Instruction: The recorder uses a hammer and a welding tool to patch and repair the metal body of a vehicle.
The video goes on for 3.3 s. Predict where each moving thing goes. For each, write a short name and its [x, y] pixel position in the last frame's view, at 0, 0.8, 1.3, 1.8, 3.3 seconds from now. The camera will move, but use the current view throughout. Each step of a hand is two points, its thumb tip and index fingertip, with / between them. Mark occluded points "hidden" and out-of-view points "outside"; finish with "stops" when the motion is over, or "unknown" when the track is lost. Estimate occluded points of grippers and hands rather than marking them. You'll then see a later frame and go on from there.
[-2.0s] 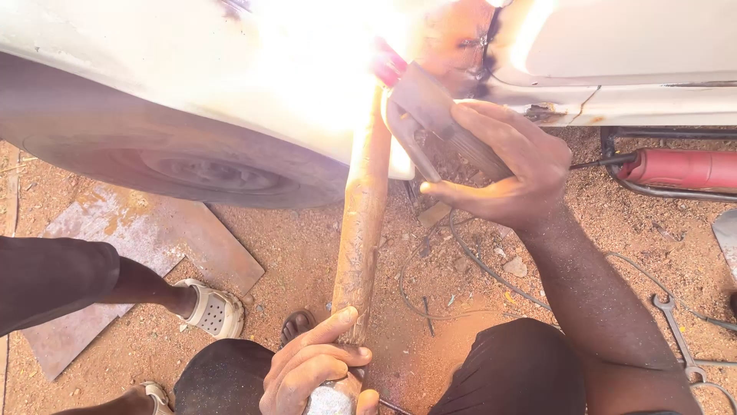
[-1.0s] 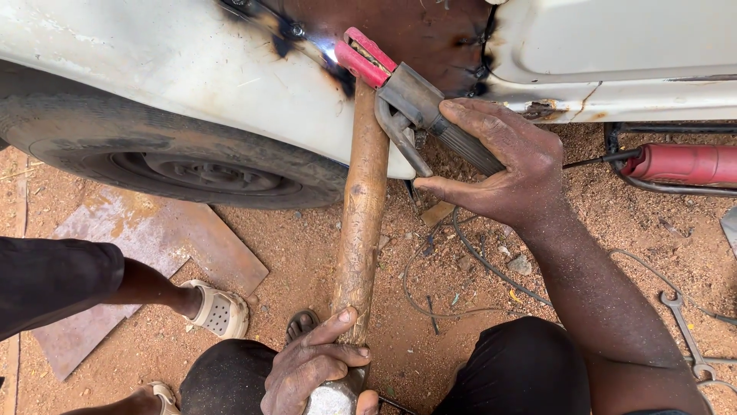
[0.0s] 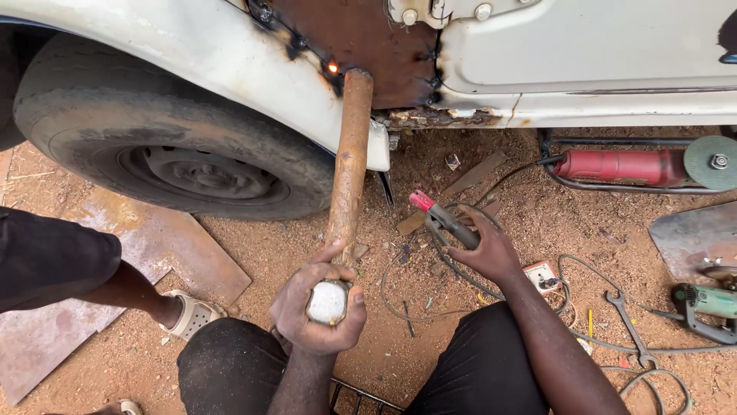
hammer with a wooden handle: [346, 202] [324, 212] [416, 235] [371, 195] [349, 196]
red and black welding electrode holder: [443, 219] [461, 224] [459, 229] [446, 218] [454, 231]
left hand: [354, 283]/[338, 270] [350, 271]/[324, 253] [424, 308]/[404, 281] [387, 262]/[371, 250] [365, 276]/[348, 266]
right hand: [447, 251]/[464, 203] [459, 251]/[483, 214] [458, 253]/[470, 220] [450, 253]/[459, 221] [457, 257]/[468, 223]

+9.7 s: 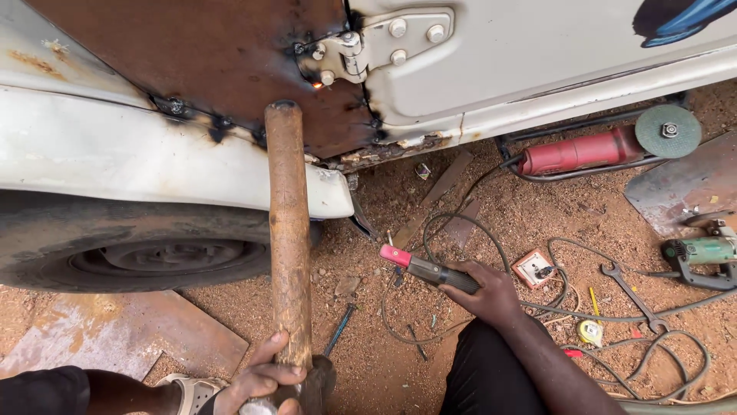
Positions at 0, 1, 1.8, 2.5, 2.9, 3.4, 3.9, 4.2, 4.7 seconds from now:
hammer with a wooden handle: [290, 259] [286, 253] [143, 291] outside [126, 277] [107, 242] [42, 79] outside outside
red and black welding electrode holder: [426, 270] [430, 262] [430, 268] [435, 268] [429, 261] [411, 271] [345, 267] [297, 242] [319, 130]
left hand: [285, 389]/[270, 372] [289, 340]/[276, 326] [164, 406]/[145, 391] [56, 320]/outside [192, 341]/[143, 339] [184, 371]/[140, 378] outside outside outside
right hand: [444, 290]/[452, 264] [446, 279]/[449, 255] [449, 281]/[451, 260] [452, 284]/[455, 262] [446, 276]/[442, 253] [429, 277]/[426, 267] [370, 287]/[367, 276] [316, 265]/[327, 254] [315, 164]/[322, 151]

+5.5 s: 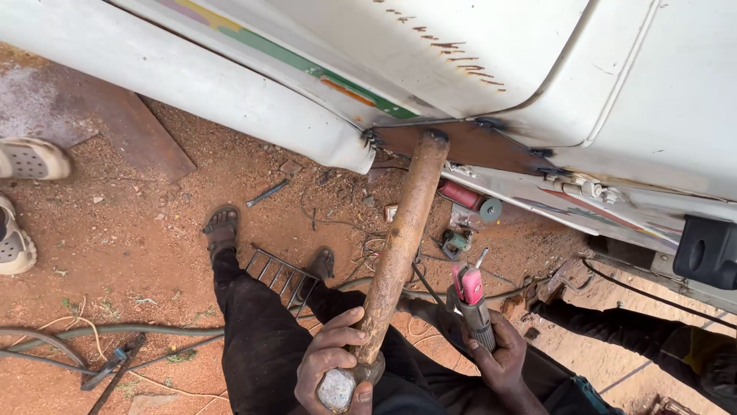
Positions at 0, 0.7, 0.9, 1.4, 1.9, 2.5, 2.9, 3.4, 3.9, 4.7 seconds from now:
hammer with a wooden handle: [394, 265] [410, 292] [407, 301] outside [346, 400] [357, 324] [468, 178] [480, 155] [462, 157] [456, 146]
red and black welding electrode holder: [474, 308] [477, 295] [488, 309] [358, 350] [323, 321] [274, 269] [244, 267] [240, 269] [239, 270] [233, 269]
left hand: [368, 376]/[350, 355] [393, 411]/[373, 386] outside/[386, 395] outside/[379, 382] [353, 372]/[350, 350] [282, 282]/[305, 282] [245, 280]/[265, 287] [245, 281]/[267, 289] [242, 281]/[262, 288] [236, 285]/[257, 294]
right hand: [474, 340]/[472, 316] [472, 335]/[473, 306] [473, 341]/[477, 316] [404, 365]/[387, 330] [373, 371]/[366, 343] [350, 331]/[367, 300] [437, 178]/[465, 158] [446, 165]/[475, 147] [448, 164]/[472, 144] [443, 163]/[466, 142]

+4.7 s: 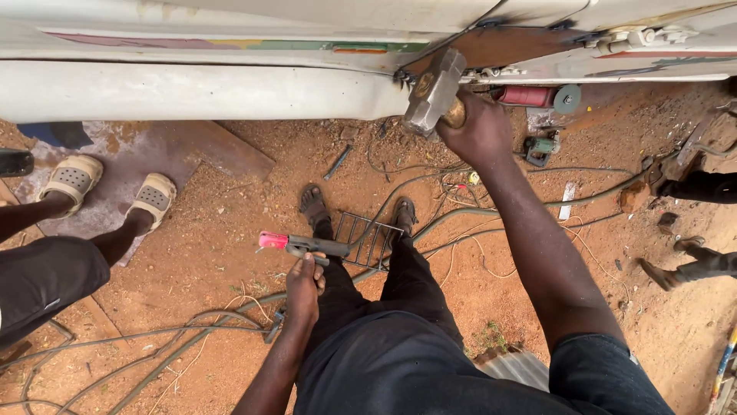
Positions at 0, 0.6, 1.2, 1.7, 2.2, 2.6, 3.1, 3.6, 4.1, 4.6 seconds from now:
hammer with a wooden handle: [447, 106] [453, 114] [453, 145] [455, 118] [448, 121] [440, 223] [459, 302] [460, 324] [337, 223] [356, 168]
red and black welding electrode holder: [304, 244] [304, 249] [305, 248] [309, 251] [294, 251] [311, 250] [386, 273] [396, 258] [462, 200] [428, 192]
left hand: [309, 255]/[326, 259] [307, 258]/[324, 262] [309, 257]/[325, 262] [308, 261]/[324, 268] [298, 263]/[315, 269] [312, 264]/[331, 266] [373, 285]/[402, 285] [430, 311]/[418, 294] [324, 271]/[307, 252] [345, 229]/[333, 216]
right hand: [438, 125]/[457, 99] [437, 137]/[449, 112] [428, 141]/[433, 125] [424, 124]/[430, 108] [425, 128]/[433, 107] [407, 232]/[411, 216] [435, 333]/[425, 300] [421, 282]/[413, 269] [466, 237]/[465, 230] [441, 223]/[431, 208]

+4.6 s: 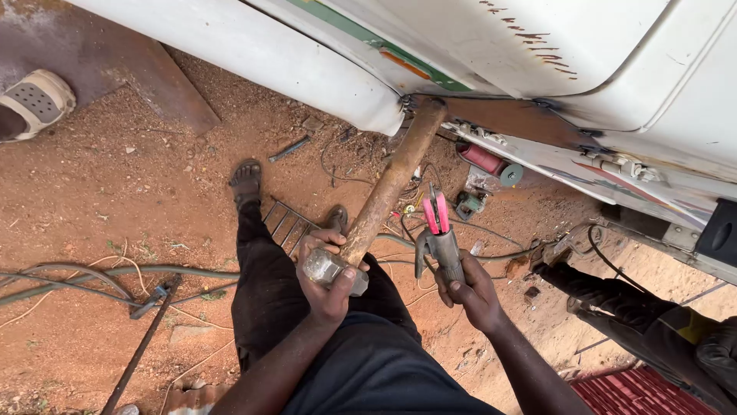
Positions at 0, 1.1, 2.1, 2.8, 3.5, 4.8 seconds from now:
hammer with a wooden handle: [383, 196] [390, 203] [414, 189] [420, 204] [411, 210] [411, 204]
red and black welding electrode holder: [443, 242] [434, 201] [441, 222] [440, 202] [436, 187] [438, 169]
left hand: [350, 269]/[335, 246] [385, 291]/[374, 275] [417, 292]/[422, 270] [410, 305]/[431, 281] [427, 244]/[412, 198] [425, 242]/[409, 200]
right hand: [451, 283]/[440, 260] [447, 246]/[459, 210] [456, 265]/[467, 230] [456, 246]/[466, 209] [446, 231]/[460, 195] [455, 208]/[465, 177]

